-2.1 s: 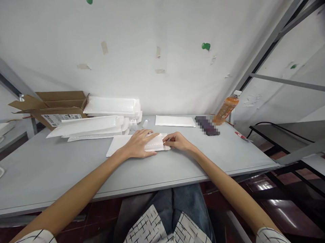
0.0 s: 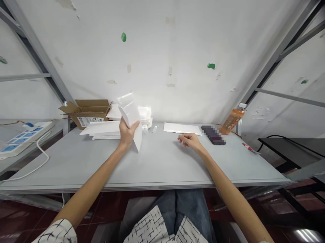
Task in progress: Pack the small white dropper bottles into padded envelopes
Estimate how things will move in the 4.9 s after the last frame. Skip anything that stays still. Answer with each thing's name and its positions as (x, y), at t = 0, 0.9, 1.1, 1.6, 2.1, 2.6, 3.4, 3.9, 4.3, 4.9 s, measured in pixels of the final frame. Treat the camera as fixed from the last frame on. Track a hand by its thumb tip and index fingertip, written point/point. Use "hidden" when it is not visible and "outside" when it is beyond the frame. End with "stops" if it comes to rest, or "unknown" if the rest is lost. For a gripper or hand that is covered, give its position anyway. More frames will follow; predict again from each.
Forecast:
white padded envelope: (132, 122) (129, 84) (124, 97) (116, 121) (117, 125) (119, 122) stops
white padded envelope: (182, 128) (182, 128) (182, 128) (182, 128) (182, 128) (181, 127) (178, 140) (164, 154) (158, 156) (159, 149)
left hand: (140, 122)/(134, 115) (131, 99)/(127, 100) (124, 102)/(125, 103) (130, 126)/(130, 122) (132, 123)/(129, 120) (128, 124)/(125, 116) (165, 148)/(168, 142) (172, 164)/(172, 144) (168, 160)/(167, 150) (175, 160)/(174, 139)
right hand: (178, 135)/(179, 141) (178, 136)/(179, 142) (179, 136)/(180, 142) (177, 137)/(179, 142) (178, 137)/(180, 143) (189, 134)/(186, 131) (183, 150)/(183, 148) (183, 153)/(183, 147) (183, 151)/(179, 149) (180, 135)/(181, 142)

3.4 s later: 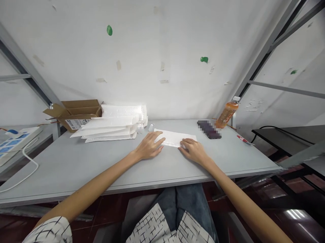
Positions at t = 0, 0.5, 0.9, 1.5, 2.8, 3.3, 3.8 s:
white padded envelope: (174, 138) (161, 153) (155, 156) (155, 148) (139, 147) (138, 147) (136, 147)
small white dropper bottle: (141, 129) (141, 129) (141, 129) (141, 129) (151, 121) (165, 135) hidden
left hand: (162, 146)/(164, 140) (170, 163)/(169, 142) (166, 158)/(164, 148) (172, 158)/(171, 137) (156, 153)/(156, 142) (156, 145)/(155, 138) (156, 146)/(154, 137)
right hand: (180, 147)/(181, 145) (181, 150)/(180, 144) (180, 148)/(176, 147) (176, 133)/(178, 139) (156, 118)/(156, 120) (167, 133)/(167, 134) (159, 144)/(157, 145)

